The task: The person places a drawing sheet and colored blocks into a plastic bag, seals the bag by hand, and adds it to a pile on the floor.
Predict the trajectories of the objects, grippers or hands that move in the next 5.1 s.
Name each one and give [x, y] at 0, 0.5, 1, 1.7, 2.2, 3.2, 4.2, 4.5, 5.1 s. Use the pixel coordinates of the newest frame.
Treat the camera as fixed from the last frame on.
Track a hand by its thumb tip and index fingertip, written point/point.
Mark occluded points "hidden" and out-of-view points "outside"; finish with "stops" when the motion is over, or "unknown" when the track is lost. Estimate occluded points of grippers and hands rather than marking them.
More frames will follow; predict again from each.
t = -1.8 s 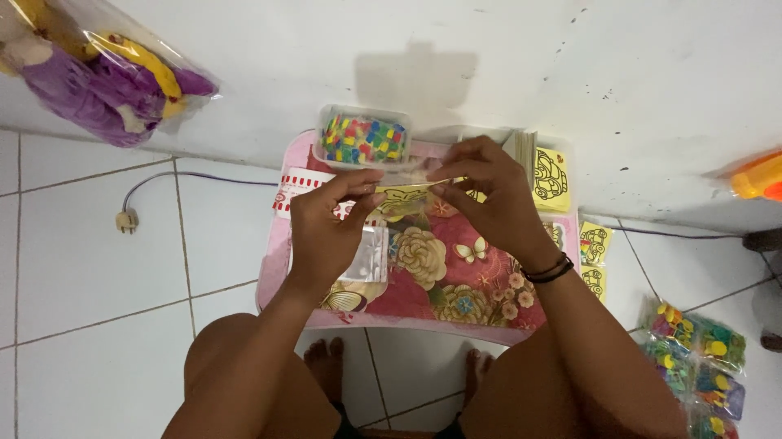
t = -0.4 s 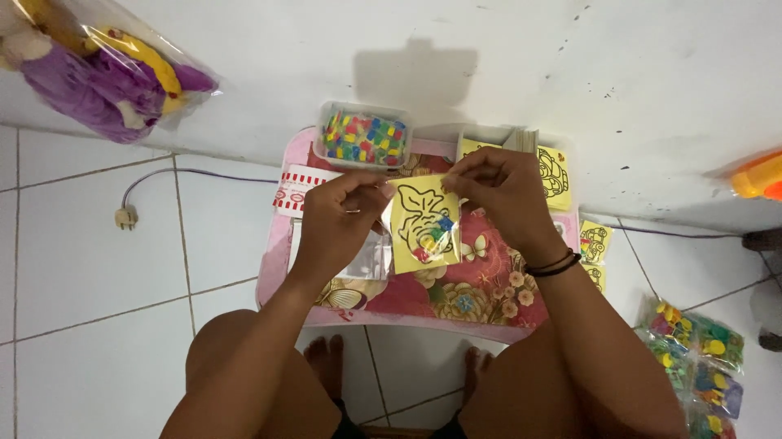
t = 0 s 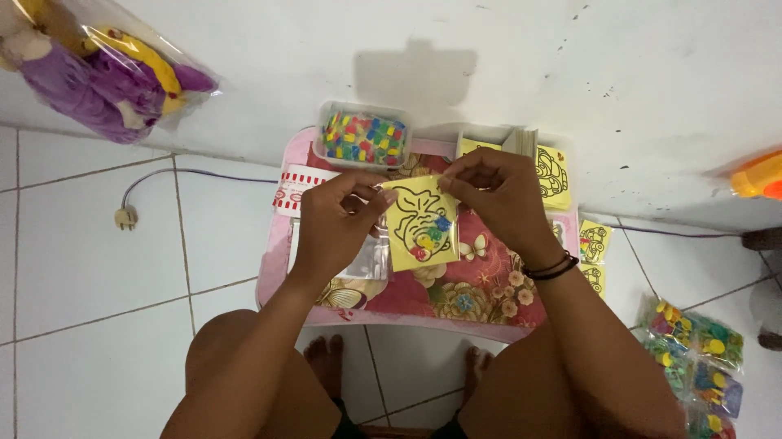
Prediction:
bagged yellow fish drawing with colored blocks: [420, 222] [415, 217] [417, 213] [414, 216] [414, 217] [458, 227] [760, 253] [711, 249] [610, 277]
left hand: [389, 196]/[386, 180] [382, 191]/[381, 177] [383, 188]/[382, 176] [384, 190]/[382, 177] [384, 189]/[384, 177] [406, 195]/[403, 177] [530, 261]/[543, 242] [578, 273]/[593, 257] [609, 275]/[621, 269]
right hand: [447, 185]/[448, 173] [442, 192]/[443, 186] [441, 187]/[447, 181] [450, 183]/[445, 179] [452, 181]/[442, 176] [477, 205]/[475, 197] [705, 229]/[701, 225] [684, 234]/[681, 232] [605, 274]/[604, 273]

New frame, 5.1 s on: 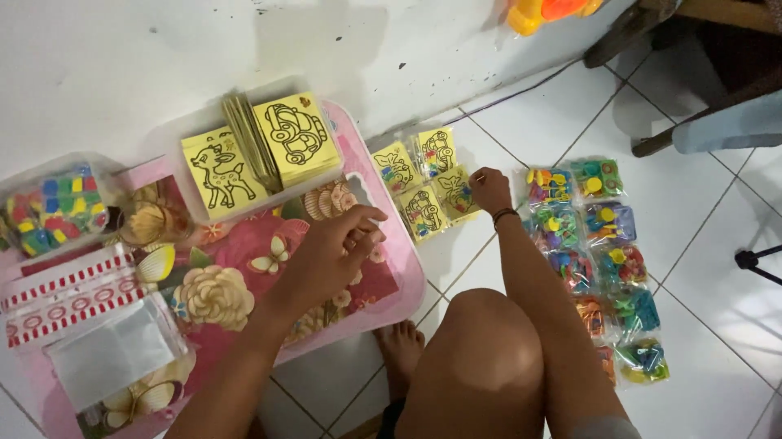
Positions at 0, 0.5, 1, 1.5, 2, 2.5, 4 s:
bagged yellow fish drawing with colored blocks: [457, 194] [453, 195] [424, 208] stops
left hand: [369, 238]/[386, 220] [370, 237]/[386, 219] [344, 258]/[365, 236] [156, 313]/[185, 272] [11, 354]/[43, 314] [78, 329]/[94, 318] [79, 332]/[99, 322]
right hand: [471, 182]/[472, 182] [469, 188]/[472, 177] [463, 189]/[460, 175] [307, 175]/[306, 169] [184, 256]/[188, 243] [195, 303]/[178, 301] [160, 300]/[177, 294]

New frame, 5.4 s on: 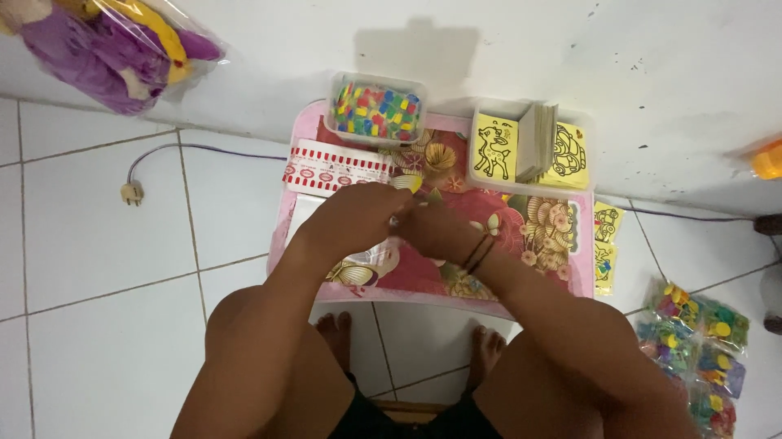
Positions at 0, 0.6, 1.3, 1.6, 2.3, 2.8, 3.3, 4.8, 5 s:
clear plastic bag: [360, 239] [445, 178] [455, 225] [466, 240] [485, 248] [563, 279] [621, 233] [508, 187] [503, 187]
yellow deer drawing sheet: [495, 149] [495, 149] [495, 149] [495, 149] [495, 149] [495, 149] [495, 149] [495, 149] [519, 151]
left hand: [389, 218]/[403, 208] [413, 176]/[413, 176] [427, 218]/[431, 191] [447, 228]/[446, 210] [433, 211]/[441, 200] [485, 233]/[499, 202] [508, 202]/[508, 177] [455, 190]/[464, 185] [455, 190]/[462, 185]
right hand: [408, 222]/[399, 223] [477, 160]/[472, 158] [473, 205]/[468, 197] [484, 205]/[481, 199] [502, 199]/[490, 175] [526, 196]/[515, 198] [622, 136]/[559, 164] [495, 165]/[501, 117] [500, 142]/[506, 122]

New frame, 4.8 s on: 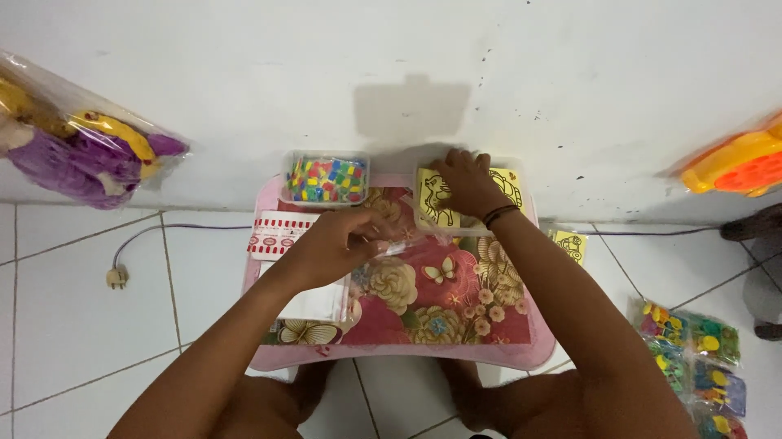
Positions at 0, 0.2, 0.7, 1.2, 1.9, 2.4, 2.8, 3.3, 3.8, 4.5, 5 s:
clear plastic bag: [389, 238] [387, 237] [381, 238] [394, 241] [389, 234] [383, 244] [387, 258] [380, 267] [384, 273] [385, 271] [383, 279]
yellow deer drawing sheet: [439, 198] [436, 198] [445, 193] [425, 285] [474, 176] [463, 190] [438, 211] [451, 220] [443, 219] [433, 218] [426, 230]
left hand: [379, 241]/[390, 234] [379, 241]/[388, 235] [368, 231]/[381, 225] [376, 241]/[389, 222] [375, 246]/[374, 234] [372, 247]/[374, 232] [378, 254]/[380, 244] [373, 251]/[387, 244] [376, 248]/[384, 244] [369, 233]/[372, 242] [373, 241]/[381, 247]
right hand: [439, 208]/[436, 166] [438, 188]/[440, 170] [460, 146]/[449, 145] [438, 186]/[441, 236] [517, 182]/[514, 159] [508, 188]/[502, 165] [489, 197]/[481, 173] [501, 194]/[505, 153] [495, 194]/[499, 155] [484, 201]/[494, 156] [479, 208]/[482, 161]

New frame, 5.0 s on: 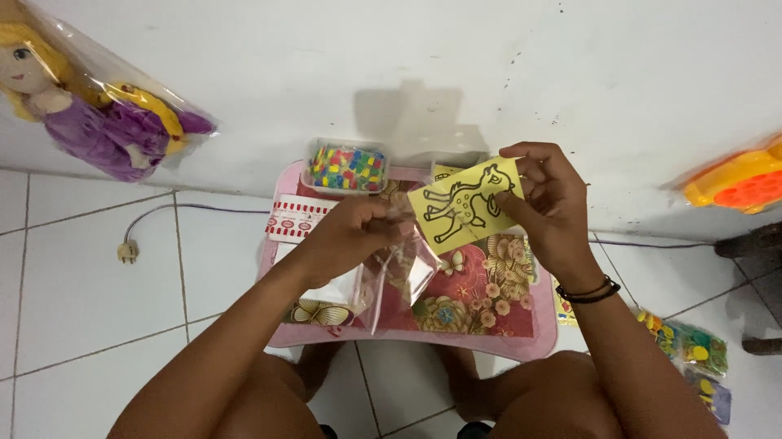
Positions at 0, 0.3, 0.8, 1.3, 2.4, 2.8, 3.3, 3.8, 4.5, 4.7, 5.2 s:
clear plastic bag: [403, 260] [409, 257] [411, 249] [425, 243] [423, 249] [425, 247] [439, 226] [435, 224] [422, 227] [386, 213] [350, 199]
yellow deer drawing sheet: [466, 204] [474, 201] [457, 210] [431, 238] [420, 254] [421, 252] [428, 234] [426, 230] [409, 236] [376, 222] [340, 211]
left hand: [398, 223]/[402, 230] [400, 232]/[407, 228] [409, 237]/[420, 235] [417, 231]/[424, 221] [420, 224]/[427, 223] [427, 225]/[428, 210] [408, 242]/[413, 219] [415, 240]/[420, 219] [399, 237]/[406, 214] [370, 233]/[376, 206] [331, 223]/[333, 205]
right hand: [500, 196]/[507, 152] [512, 189]/[524, 141] [490, 197]/[497, 153] [467, 205]/[457, 191] [439, 228]/[440, 210] [439, 230]/[443, 212] [450, 210]/[455, 205] [447, 218]/[452, 212] [453, 207]/[454, 198] [467, 186]/[462, 187] [430, 225]/[414, 204]

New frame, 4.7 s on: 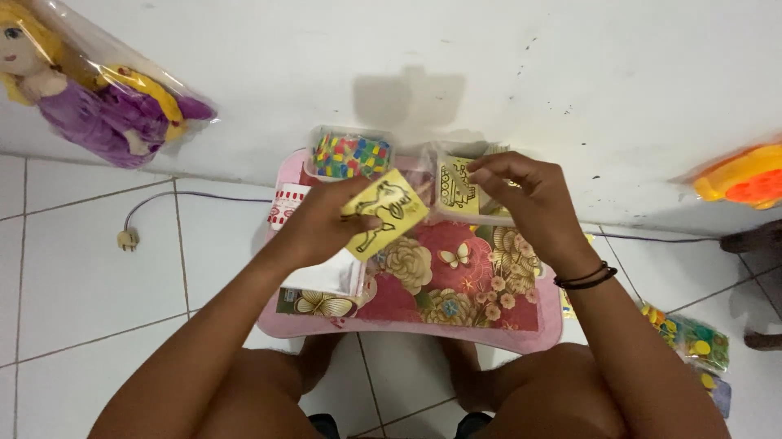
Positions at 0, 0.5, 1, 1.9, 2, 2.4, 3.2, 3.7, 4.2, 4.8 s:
clear plastic bag: [393, 205] [357, 189] [366, 192] [371, 198] [372, 199] [373, 205] [385, 236] [401, 238] stops
yellow deer drawing sheet: [382, 213] [346, 202] [356, 206] [359, 211] [360, 210] [362, 215] [374, 243] [386, 246] [395, 244] [395, 244]
left hand: [377, 224]/[383, 197] [337, 213]/[339, 196] [348, 214]/[352, 193] [349, 220]/[357, 196] [349, 220]/[355, 195] [351, 225]/[360, 198] [364, 250]/[376, 232] [373, 250]/[387, 228] [380, 251]/[394, 219] [381, 247]/[394, 224]
right hand: [478, 178]/[473, 179] [436, 218]/[420, 197] [428, 208]/[433, 211] [427, 195]/[432, 206] [427, 194]/[433, 205] [477, 150]/[488, 117] [487, 195]/[494, 156] [464, 231]/[450, 188] [448, 237]/[439, 204] [460, 242]/[437, 198]

